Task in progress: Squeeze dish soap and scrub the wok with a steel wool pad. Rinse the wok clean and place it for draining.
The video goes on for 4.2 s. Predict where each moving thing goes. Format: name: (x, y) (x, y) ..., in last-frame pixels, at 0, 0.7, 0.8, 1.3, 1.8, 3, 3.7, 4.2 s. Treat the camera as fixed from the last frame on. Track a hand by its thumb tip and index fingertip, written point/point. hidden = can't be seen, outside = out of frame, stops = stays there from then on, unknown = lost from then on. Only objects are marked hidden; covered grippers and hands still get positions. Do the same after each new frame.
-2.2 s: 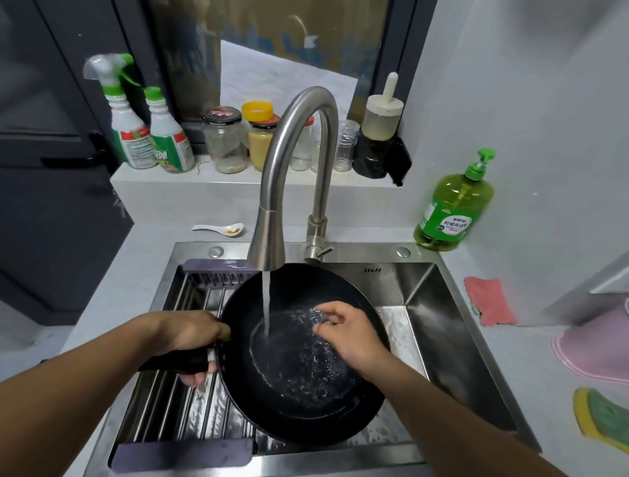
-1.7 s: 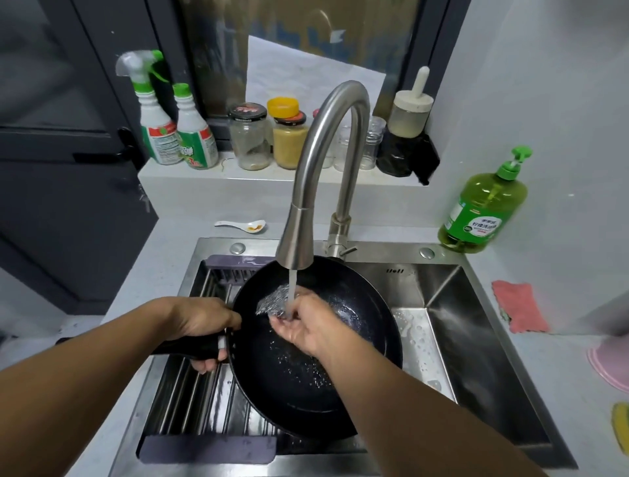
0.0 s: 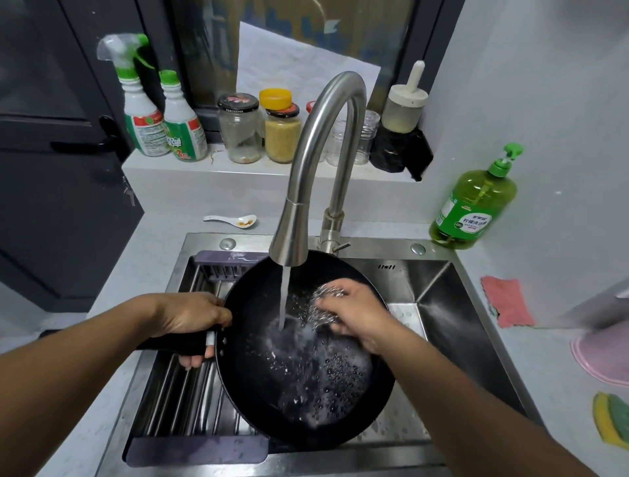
black wok: (305, 349) (322, 348) (325, 348) (343, 352) (357, 354) (357, 364) (368, 360) (380, 355)
steel wool pad: (325, 304) (414, 292) (415, 338) (436, 294) (437, 312) (478, 266) (482, 256) (482, 256)
left hand: (224, 320)/(222, 335) (241, 323)/(237, 342) (243, 324)/(236, 345) (267, 332)/(259, 345) (292, 330)/(287, 351) (312, 352)/(297, 365) (328, 351)/(322, 351) (354, 346)/(350, 357)
right hand: (316, 301)/(319, 291) (418, 305)/(408, 299) (416, 327)/(406, 327) (441, 289)/(447, 296) (443, 313)/(452, 306) (479, 269)/(493, 269) (379, 341)/(375, 334) (380, 362)/(371, 380)

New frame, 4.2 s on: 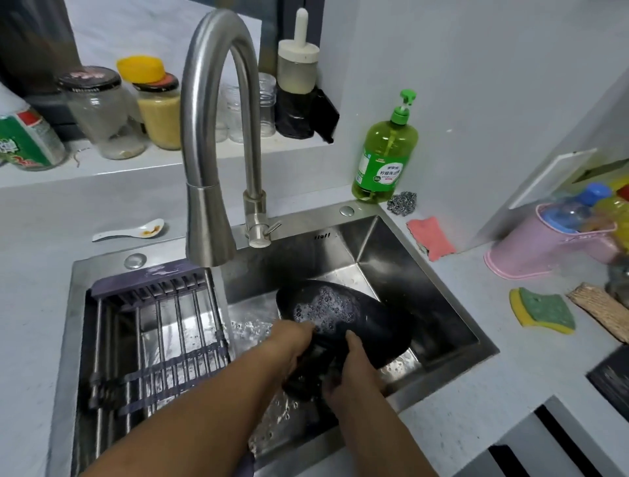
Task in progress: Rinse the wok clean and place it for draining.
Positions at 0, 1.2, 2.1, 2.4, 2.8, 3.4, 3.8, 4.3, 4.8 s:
black wok: (339, 325) (337, 311) (351, 289) (341, 313) (325, 310) (331, 322) (336, 314) (349, 331) (339, 325)
curved steel faucet spout: (216, 30) (286, 40) (310, 37) stops
steel faucet spray head: (209, 228) (322, 219) (352, 200) stops
left hand: (313, 326)/(311, 337) (309, 184)/(315, 194) (300, 330)/(305, 321) (284, 335)/(285, 340) (259, 323)/(265, 320) (263, 319)/(259, 330) (282, 332)/(277, 332) (269, 341)/(270, 359) (275, 317)/(258, 337)
right hand: (341, 332)/(337, 352) (318, 370)/(318, 356) (368, 327)/(366, 337) (393, 329)/(401, 325) (390, 317)/(391, 321) (401, 327)/(395, 326) (406, 310)/(408, 313) (409, 293)/(415, 311) (407, 308)/(410, 316)

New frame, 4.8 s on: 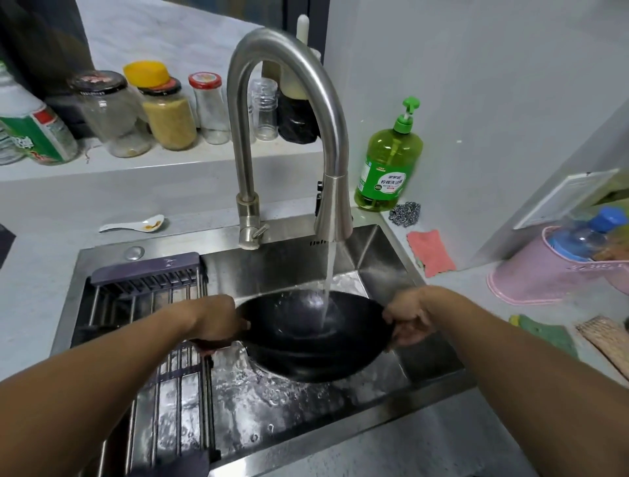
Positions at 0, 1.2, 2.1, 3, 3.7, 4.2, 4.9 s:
black wok: (314, 334) (334, 324) (294, 324) (324, 327) (308, 333) stops
steel faucet spray head: (334, 209) (334, 209) (334, 209) (334, 209) (332, 212) (333, 314) (360, 279)
left hand: (251, 320)/(229, 339) (267, 368)/(270, 345) (217, 343)/(217, 286) (242, 340)/(246, 303) (225, 340)/(233, 293) (229, 348)/(234, 308) (224, 347)/(230, 312)
right hand: (391, 323)/(391, 333) (422, 293)/(414, 303) (358, 341)/(357, 338) (393, 327)/(396, 329) (307, 190)/(317, 183) (325, 310)/(324, 308) (345, 281)/(349, 279)

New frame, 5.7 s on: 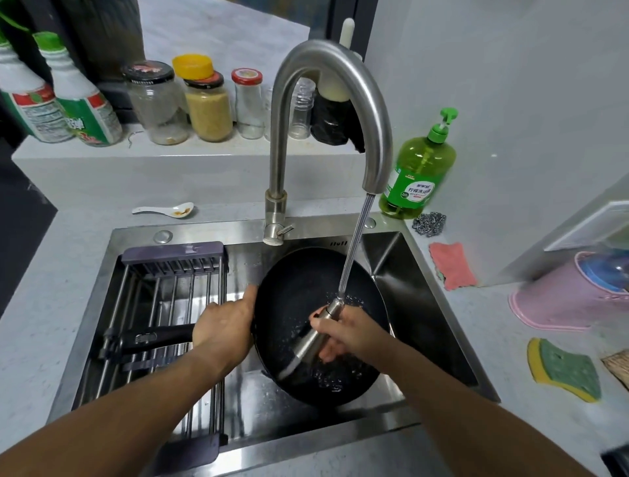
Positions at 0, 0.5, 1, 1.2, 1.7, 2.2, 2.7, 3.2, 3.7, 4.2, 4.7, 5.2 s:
black wok: (319, 327) (316, 332) (318, 344) (314, 331) (316, 355) (318, 332) (311, 330) (323, 355) (330, 349) (323, 348) (318, 346) (343, 340)
steel faucet spray head: (317, 332) (381, 289) (322, 338) (365, 313) (310, 291) (316, 329) (360, 328) (292, 311) (362, 292) (297, 322) (380, 301) (361, 275)
left hand: (247, 318)/(255, 286) (242, 321)/(253, 289) (242, 344)/(250, 320) (243, 336)/(251, 307) (247, 363)/(252, 339) (247, 343)/(253, 319) (242, 336)/(248, 311) (256, 360)/(260, 331) (255, 359)/(259, 330) (253, 356)/(252, 328) (246, 355)/(243, 338) (287, 336)/(292, 338)
right hand: (313, 323)/(315, 326) (369, 291)/(371, 284) (316, 327)/(318, 331) (357, 307)/(362, 305) (307, 290)/(308, 286) (307, 323)/(310, 327) (351, 325)/(356, 329) (288, 308)/(288, 304) (354, 291)/(357, 292) (291, 312)/(292, 321) (375, 299)/(377, 298) (356, 272)/(358, 270)

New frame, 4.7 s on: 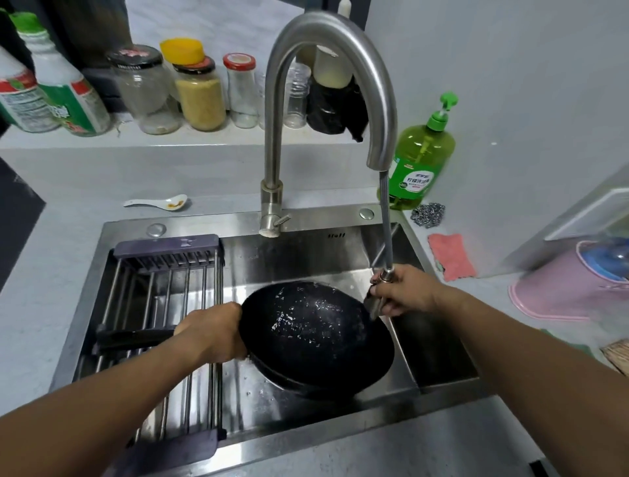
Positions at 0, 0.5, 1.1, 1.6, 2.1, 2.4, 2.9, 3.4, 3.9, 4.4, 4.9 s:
black wok: (316, 339) (342, 333) (336, 333) (327, 314) (327, 332) (324, 338) (334, 336) (317, 326) (314, 317) (312, 325) (316, 307)
steel faucet spray head: (378, 293) (360, 267) (329, 252) (332, 315) (320, 273) (322, 260) (350, 264) (286, 291) (383, 281) (361, 255) (365, 226)
left hand: (243, 350)/(240, 331) (284, 330)/(289, 331) (265, 327)/(263, 296) (256, 316)/(248, 292) (254, 312)/(255, 285) (249, 329)/(250, 298) (260, 335)/(257, 305) (257, 329)/(251, 298) (252, 330)/(247, 312) (279, 322)/(261, 320) (282, 306)/(267, 311)
right hand: (374, 291)/(375, 290) (354, 264)/(356, 262) (328, 249)/(327, 249) (327, 308)/(323, 309) (315, 278)/(313, 265) (319, 265)/(319, 252) (342, 265)/(341, 256) (285, 288)/(281, 286) (377, 279)/(378, 277) (358, 248)/(355, 246) (359, 223)/(361, 215)

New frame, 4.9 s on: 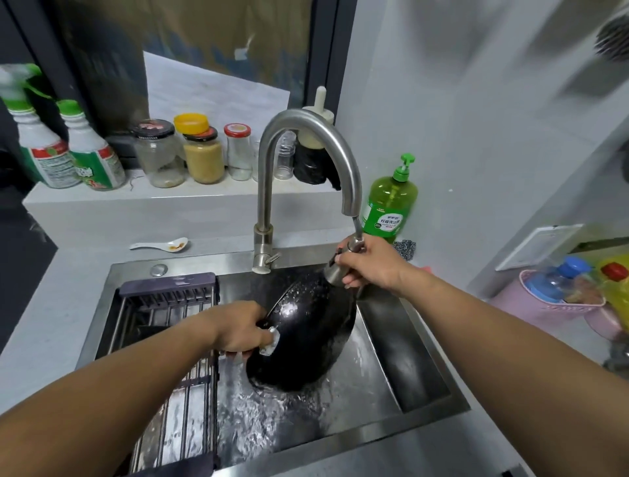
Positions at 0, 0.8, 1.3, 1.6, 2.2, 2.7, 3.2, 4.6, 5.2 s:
black wok: (303, 334) (291, 348) (293, 340) (276, 343) (284, 347) (271, 331) (280, 348) (302, 360) (305, 369)
steel faucet spray head: (342, 263) (307, 286) (362, 317) (372, 297) (368, 286) (323, 304) (346, 291) (316, 292) (359, 291)
left hand: (273, 334)/(260, 340) (255, 339)/(241, 354) (240, 330)/(234, 352) (217, 348)/(209, 366) (221, 372)/(232, 370) (216, 353)/(219, 365) (225, 366)/(218, 375) (242, 370)/(251, 346) (253, 384)/(246, 354)
right hand: (337, 260)/(338, 254) (304, 279)/(302, 275) (356, 314)/(357, 308) (367, 295)/(368, 290) (363, 282)/(365, 278) (325, 295)/(320, 294) (348, 284)/(346, 278) (315, 289)/(315, 282) (354, 288)/(355, 282)

